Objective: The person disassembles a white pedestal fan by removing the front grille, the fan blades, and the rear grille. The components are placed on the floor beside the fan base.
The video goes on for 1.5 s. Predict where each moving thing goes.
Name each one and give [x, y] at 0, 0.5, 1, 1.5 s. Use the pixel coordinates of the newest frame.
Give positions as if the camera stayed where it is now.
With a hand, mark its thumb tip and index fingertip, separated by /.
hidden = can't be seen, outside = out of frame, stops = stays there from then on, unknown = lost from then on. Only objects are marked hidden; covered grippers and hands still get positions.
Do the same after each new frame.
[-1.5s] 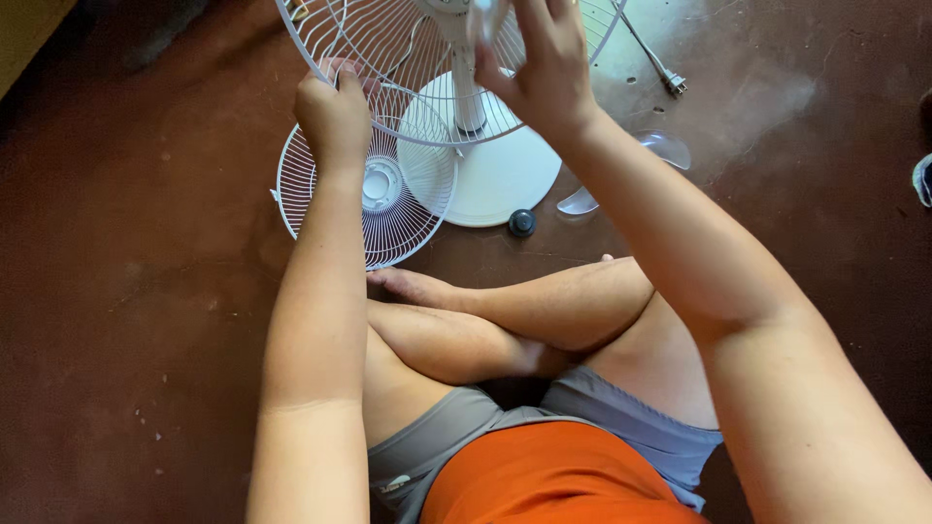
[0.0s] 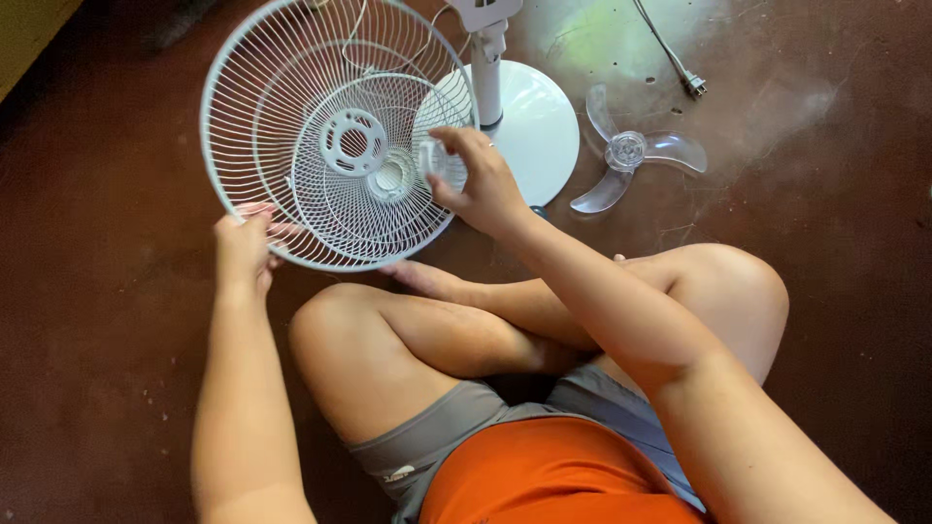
white rear fan grille: [344, 137] [364, 163] [366, 173] [345, 171]
white plastic lock nut: [435, 163] [541, 186] [546, 200] [536, 206]
left hand: [267, 214]/[274, 207] [297, 219]/[302, 221] [305, 235]/[309, 238] [173, 144]/[175, 132]
right hand: [435, 177]/[436, 131] [537, 193]/[544, 174] [539, 194]/[553, 170] [622, 184]/[629, 135]

